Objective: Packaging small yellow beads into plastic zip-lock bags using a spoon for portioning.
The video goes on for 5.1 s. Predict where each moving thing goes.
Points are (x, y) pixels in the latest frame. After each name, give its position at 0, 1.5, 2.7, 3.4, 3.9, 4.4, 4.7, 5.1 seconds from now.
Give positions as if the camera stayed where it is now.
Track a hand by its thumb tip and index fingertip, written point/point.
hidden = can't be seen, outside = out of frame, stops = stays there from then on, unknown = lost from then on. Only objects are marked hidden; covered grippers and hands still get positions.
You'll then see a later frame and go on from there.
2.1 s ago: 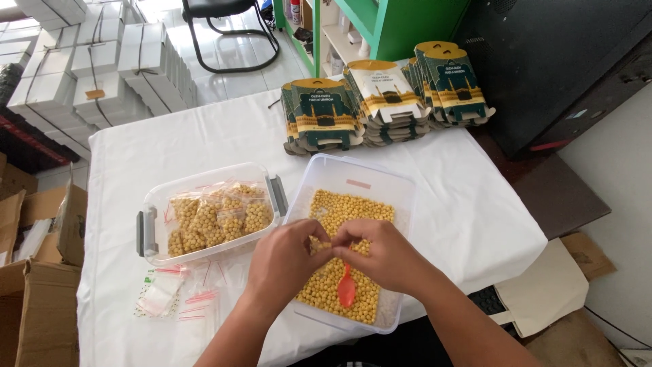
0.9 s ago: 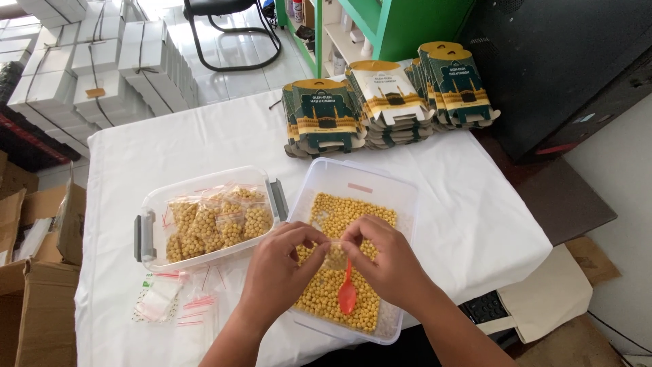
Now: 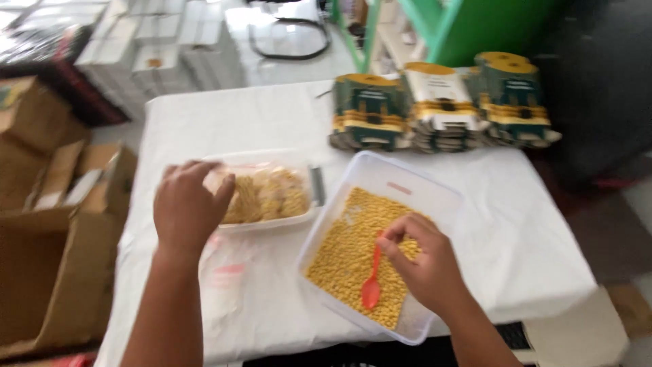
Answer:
small clear zip-lock bag: hidden (384, 216) (385, 223) (391, 224) (392, 234) (392, 244) (389, 248) (390, 241)
left hand: (230, 178)/(220, 167) (382, 227)/(370, 231) (396, 239)/(385, 231) (379, 231)/(377, 244) (388, 239)/(395, 226) (398, 247)/(399, 230) stops
right hand: (381, 239)/(388, 247) (380, 243)/(379, 234) (382, 235)/(386, 246) (382, 233)/(396, 254) (388, 232)/(391, 243) (389, 238)/(405, 251) (392, 236)/(409, 247) (408, 237)/(401, 240)

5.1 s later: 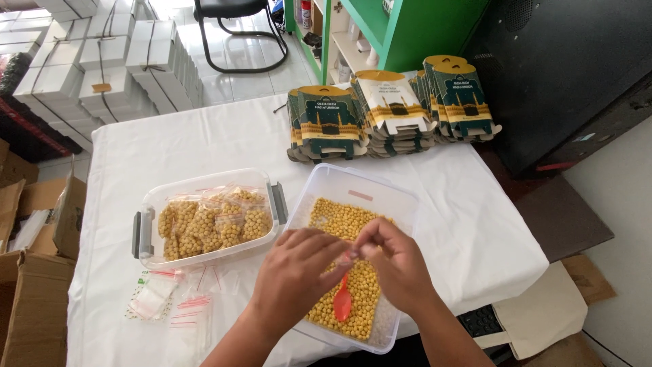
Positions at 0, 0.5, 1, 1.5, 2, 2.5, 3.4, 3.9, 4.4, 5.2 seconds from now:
red plastic spoon: (343, 294) (348, 294) (322, 286) (335, 294) (378, 235) (361, 259) (384, 239) (366, 237) (358, 292) (377, 232)
small clear zip-lock bag: (347, 256) (317, 246) (314, 249) (315, 251) (327, 259) (327, 260) (329, 261) (328, 260) (323, 256) (328, 259)
left hand: (352, 264)/(351, 248) (324, 252)/(324, 235) (333, 252)/(326, 236) (335, 256)/(327, 233) (343, 261)/(330, 241) (341, 261)/(329, 242) (344, 262)/(330, 245) (343, 264)/(331, 244) (336, 254)/(328, 239) (340, 260)/(329, 245)
right hand: (365, 248)/(358, 253) (348, 270)/(350, 274) (337, 266)/(358, 270) (349, 281)/(361, 282) (399, 222)/(398, 234) (382, 248)/(384, 256) (404, 228)/(399, 234) (380, 226)/(396, 244) (371, 273)/(375, 281) (390, 222)/(391, 231)

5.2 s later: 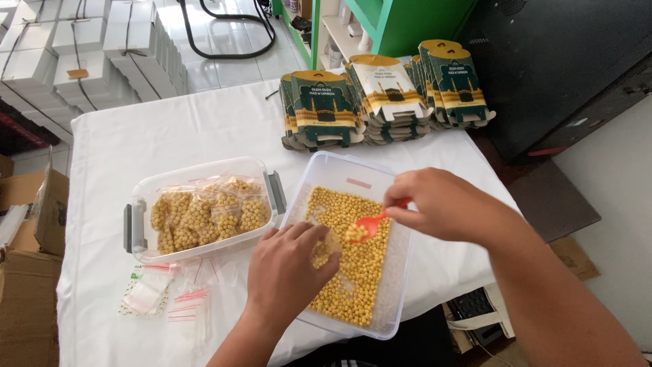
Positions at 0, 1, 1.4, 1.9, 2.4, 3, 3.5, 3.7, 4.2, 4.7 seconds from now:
red plastic spoon: (375, 221) (337, 285) (363, 261) (361, 219) (348, 269) (339, 263) stops
left hand: (337, 250)/(326, 236) (328, 243)/(322, 226) (342, 252)/(328, 235) (339, 247)/(328, 237) (336, 248)/(324, 231) (311, 236)/(318, 231) (315, 239)/(317, 240) (315, 237)/(314, 241) (314, 236)/(313, 243) (322, 245)/(321, 251)
right hand: (388, 211)/(389, 220) (340, 266)/(352, 279) (374, 250)/(375, 258) (375, 211)/(389, 222) (342, 273)/(350, 240) (335, 236)/(333, 244) (335, 238)/(335, 243) (339, 235)/(339, 239) (339, 233)/(339, 240) (327, 243)/(329, 250)

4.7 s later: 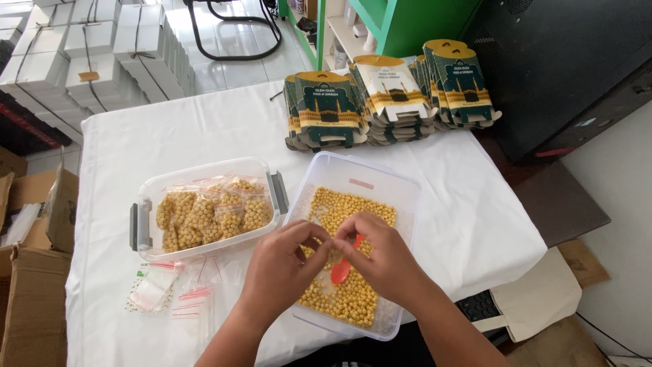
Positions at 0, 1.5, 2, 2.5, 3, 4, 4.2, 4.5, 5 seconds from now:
small clear zip-lock bag: hidden (192, 316) (176, 324) (186, 288) (340, 228) (344, 215) (348, 229) (347, 225) (349, 219)
left hand: (330, 243)/(328, 249) (202, 343)/(188, 324) (150, 340)/(161, 321) (180, 287)/(178, 284) (343, 231)/(344, 210) (349, 232)/(348, 228) (352, 237)/(350, 233) (346, 236)/(349, 231) (350, 240)/(347, 239)
right hand: (335, 241)/(337, 248) (338, 250)/(341, 251) (337, 252)/(340, 249) (330, 256)/(338, 255) (349, 232)/(344, 232) (342, 230)/(346, 243) (337, 234)/(348, 247) (349, 234)/(348, 245) (350, 233)/(353, 245)

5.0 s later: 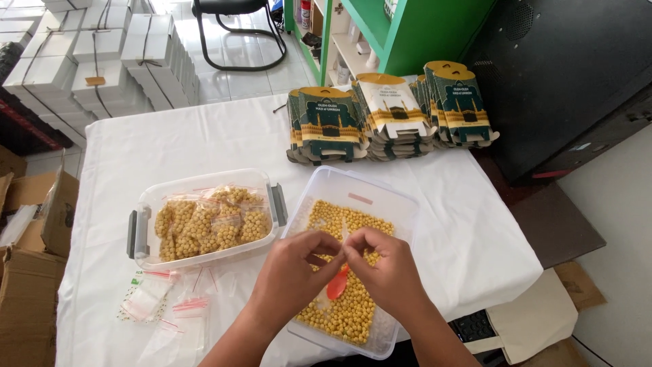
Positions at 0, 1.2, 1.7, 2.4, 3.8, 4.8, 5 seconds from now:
red plastic spoon: (340, 279) (340, 279) (340, 279) (340, 279) (340, 279) (351, 276) (353, 275)
small clear zip-lock bag: (344, 234) (348, 233) (340, 235) (339, 247) (345, 256) (326, 252) (326, 252)
left hand: (345, 255)/(342, 254) (345, 253)/(346, 250) (333, 246)/(334, 251) (337, 249)/(335, 258) (353, 269)/(350, 246) (341, 264)/(333, 234) (342, 265)/(333, 237)
right hand: (345, 248)/(348, 260) (338, 250)/(351, 267) (336, 251)/(341, 264) (341, 250)/(344, 260) (344, 245)/(360, 265) (357, 270)/(365, 278) (359, 263)/(367, 269)

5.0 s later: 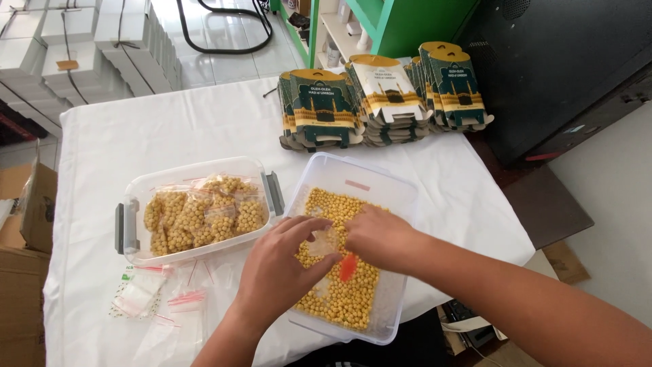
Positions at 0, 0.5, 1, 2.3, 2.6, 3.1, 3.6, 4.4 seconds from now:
red plastic spoon: (349, 263) (346, 277) (363, 281) (369, 291) (375, 268) (368, 232) (348, 295) (372, 233)
small clear zip-lock bag: (323, 243) (325, 246) (324, 252) (324, 251) (324, 259) (331, 256) (325, 255) (330, 258)
left hand: (339, 255)/(329, 226) (341, 257)/(333, 228) (343, 260)/(332, 235) (338, 252)/(336, 241) (345, 259)/(332, 249) stops
right hand: (355, 251)/(363, 257) (356, 265)/(355, 269) (372, 271)/(369, 277) (374, 278)/(384, 288) (382, 261)/(381, 266) (378, 225)/(390, 236) (367, 271)/(368, 283) (382, 227)/(386, 234)

